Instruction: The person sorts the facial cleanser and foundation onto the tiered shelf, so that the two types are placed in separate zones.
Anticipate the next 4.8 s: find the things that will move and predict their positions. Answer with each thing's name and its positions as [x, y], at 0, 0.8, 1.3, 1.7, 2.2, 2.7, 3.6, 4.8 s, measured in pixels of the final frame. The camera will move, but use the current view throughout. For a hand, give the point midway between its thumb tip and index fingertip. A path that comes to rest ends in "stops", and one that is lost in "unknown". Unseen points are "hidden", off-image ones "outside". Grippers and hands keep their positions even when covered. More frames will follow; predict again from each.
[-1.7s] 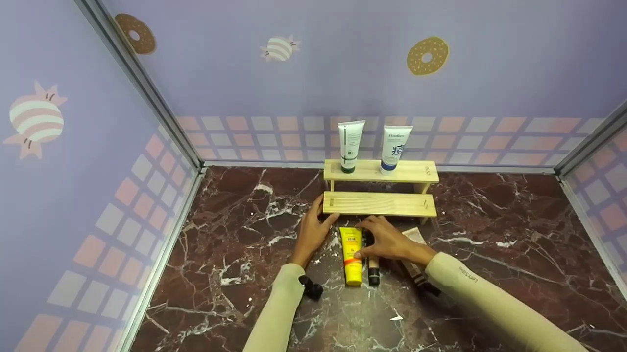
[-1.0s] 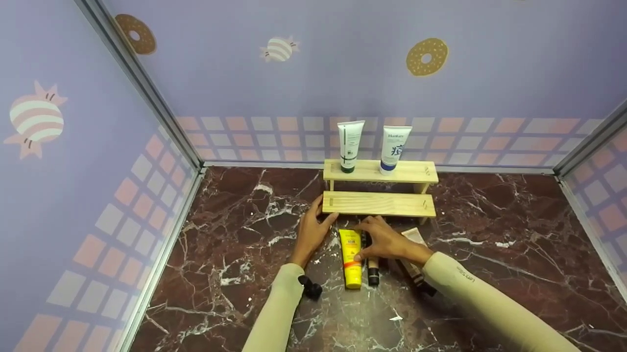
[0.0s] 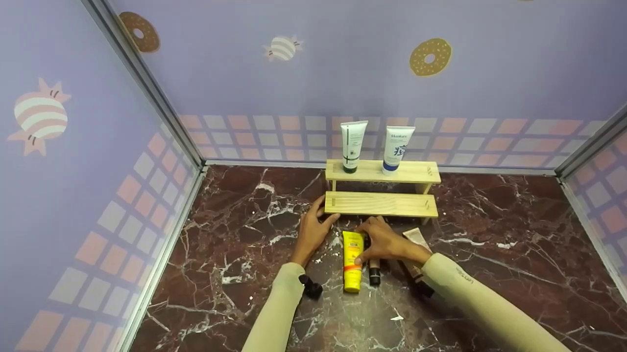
yellow cleanser tube: [353, 261] [353, 259] [352, 257] [351, 258] [352, 257] [352, 262] [350, 274] [351, 278]
right hand: [352, 244] [354, 241] [351, 239] [351, 240] [350, 243] [350, 250] [347, 268] [348, 273]

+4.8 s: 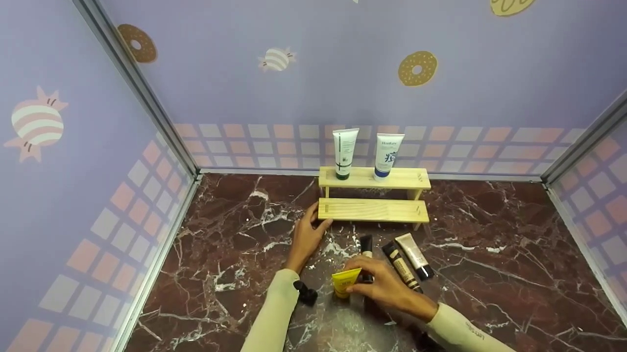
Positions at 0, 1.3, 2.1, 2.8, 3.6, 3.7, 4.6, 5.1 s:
yellow cleanser tube: [344, 283] [375, 254] [391, 242] [407, 223] [424, 196] [426, 193] [433, 170] [431, 163]
right hand: [341, 278] [371, 249] [388, 236] [406, 218] [420, 194] [421, 190] [429, 167] [426, 158]

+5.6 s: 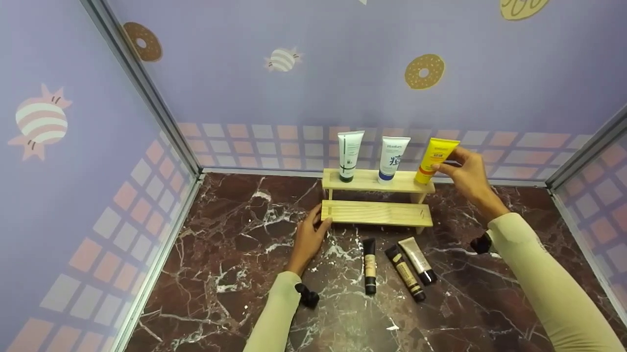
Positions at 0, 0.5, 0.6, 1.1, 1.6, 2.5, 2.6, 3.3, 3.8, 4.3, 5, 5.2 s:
right hand: [430, 156] [424, 156] [423, 157] [421, 157] [424, 157] [430, 184] [428, 188] [426, 209] [425, 222] [421, 235] [417, 246] [416, 248]

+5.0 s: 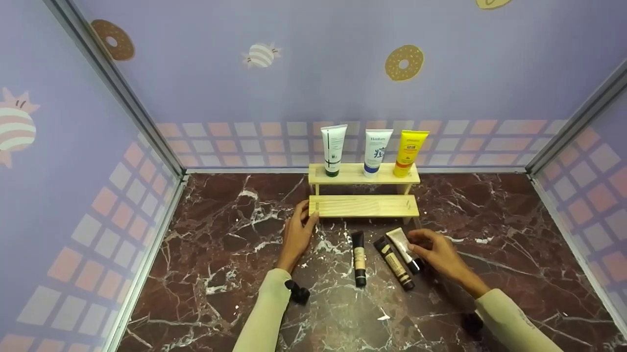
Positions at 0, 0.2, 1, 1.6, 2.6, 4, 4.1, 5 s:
beige foundation tube with black cap: [404, 249] [404, 249] [404, 249] [403, 248] [413, 241] [414, 221] [413, 219] [398, 204]
right hand: [404, 237] [403, 238] [400, 240] [398, 246] [409, 240] [408, 217] [408, 215] [393, 204]

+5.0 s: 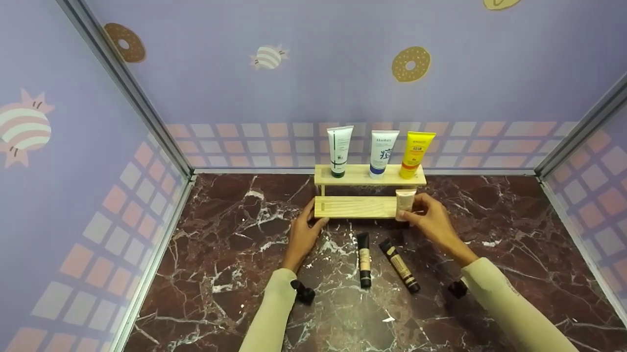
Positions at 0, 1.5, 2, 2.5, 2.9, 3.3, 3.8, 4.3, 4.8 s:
beige foundation tube with black cap: [404, 205] [361, 202] [353, 197] [345, 195] [340, 196] stops
right hand: [399, 205] [357, 199] [349, 194] [342, 193] [337, 192] [333, 192] [333, 192] [337, 192] [352, 196]

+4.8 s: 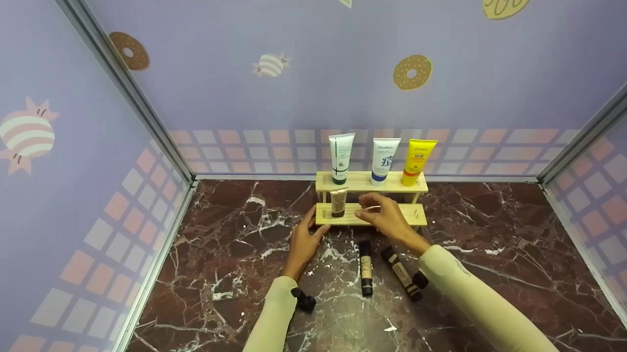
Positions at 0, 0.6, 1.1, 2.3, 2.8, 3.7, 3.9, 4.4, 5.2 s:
right hand: [354, 203] [372, 215] [386, 226] [396, 248] [392, 255] [391, 260] stops

